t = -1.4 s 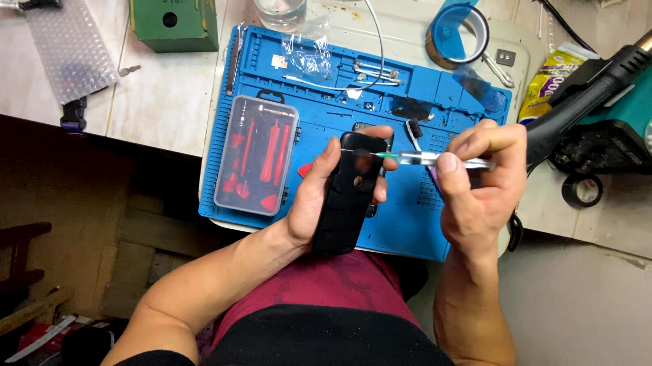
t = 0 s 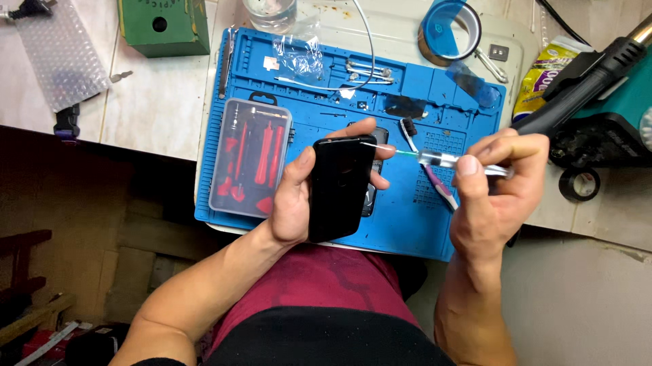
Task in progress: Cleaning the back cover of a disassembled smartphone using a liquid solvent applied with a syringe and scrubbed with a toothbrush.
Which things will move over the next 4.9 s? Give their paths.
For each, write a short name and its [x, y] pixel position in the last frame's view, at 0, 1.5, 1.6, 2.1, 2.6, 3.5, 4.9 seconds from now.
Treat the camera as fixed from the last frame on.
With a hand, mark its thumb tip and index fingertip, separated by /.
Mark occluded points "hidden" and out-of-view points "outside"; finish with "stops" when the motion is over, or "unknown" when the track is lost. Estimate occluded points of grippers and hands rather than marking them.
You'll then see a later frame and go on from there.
black phone back cover: [340, 188] [321, 177] [323, 178] [338, 190] [340, 191] [341, 191] [323, 164]
syringe with green needle hub: [450, 162] [437, 165] [431, 168] [443, 154] [432, 161] [434, 166] [461, 156]
left hand: [310, 148]/[370, 124] [286, 123]/[344, 103] [287, 124]/[344, 105] [309, 135]/[369, 124] [312, 140]/[371, 127] [316, 141]/[372, 130] [292, 110]/[346, 96]
right hand: [467, 152]/[487, 162] [454, 159]/[472, 164] [448, 159]/[464, 165] [459, 150]/[477, 156] [451, 156]/[470, 162] [454, 159]/[474, 165] [452, 167]/[469, 178]

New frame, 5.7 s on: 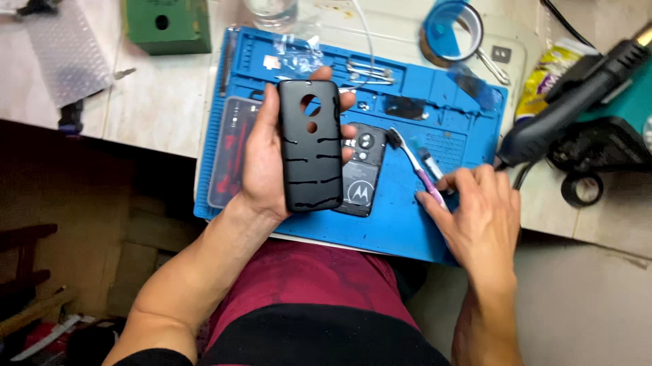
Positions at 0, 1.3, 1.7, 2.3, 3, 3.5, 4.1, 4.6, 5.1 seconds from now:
black phone back cover: [311, 145] [278, 121] [285, 122] [304, 140] [337, 165] [323, 173] [329, 180] [328, 178] [337, 185]
pink and white toothbrush: [418, 168] [358, 195] [356, 203] [345, 197] [369, 174] [353, 175] [361, 175] [364, 161] [387, 154]
left hand: [271, 88]/[329, 72] [209, 85]/[265, 38] [212, 80]/[275, 37] [250, 88]/[312, 61] [305, 103]/[361, 87] [305, 115]/[349, 87] [329, 123]/[345, 113] [298, 119]/[363, 106] [368, 193]/[378, 114]
right hand: [421, 196]/[442, 189] [382, 197]/[377, 219] [380, 201]/[388, 228] [379, 199]/[373, 211] [398, 180]/[403, 196] [382, 178]/[387, 198] [386, 180]/[416, 199] [387, 165]/[414, 188] [407, 161]/[422, 188]

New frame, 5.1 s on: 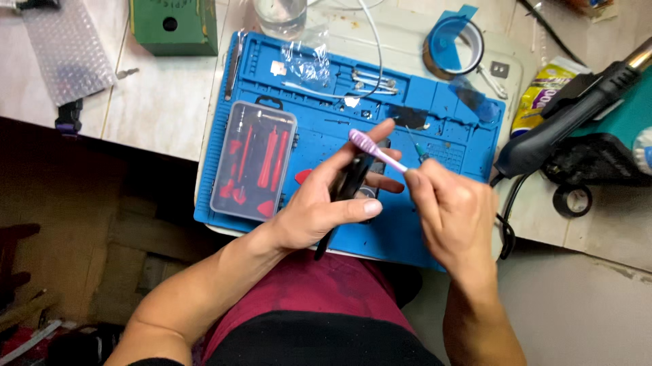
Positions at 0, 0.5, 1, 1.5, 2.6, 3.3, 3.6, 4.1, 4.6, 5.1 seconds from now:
black phone back cover: [345, 195] [339, 193] [346, 193] [340, 190] [322, 166] [317, 151] [320, 156] [331, 191] [336, 201] [358, 191]
pink and white toothbrush: [404, 170] [387, 174] [379, 183] [381, 181] [382, 215] [397, 210] [399, 209] [410, 196] [413, 183] [393, 179]
left hand: [378, 205]/[386, 126] [371, 200]/[377, 119] [344, 157]/[367, 109] [304, 117]/[370, 103] [283, 86]/[345, 90] [271, 77]/[340, 72] [275, 78]/[344, 73] [331, 118]/[374, 112] [327, 121]/[380, 123] [319, 137]/[395, 131]
right hand: [413, 173]/[426, 200] [398, 177]/[402, 207] [385, 187]/[390, 209] [388, 179]/[396, 193] [387, 215]/[392, 217] [396, 211]/[403, 216] [399, 209]/[407, 214] [413, 198]/[416, 200] [418, 186]/[424, 193] [400, 179]/[407, 192]

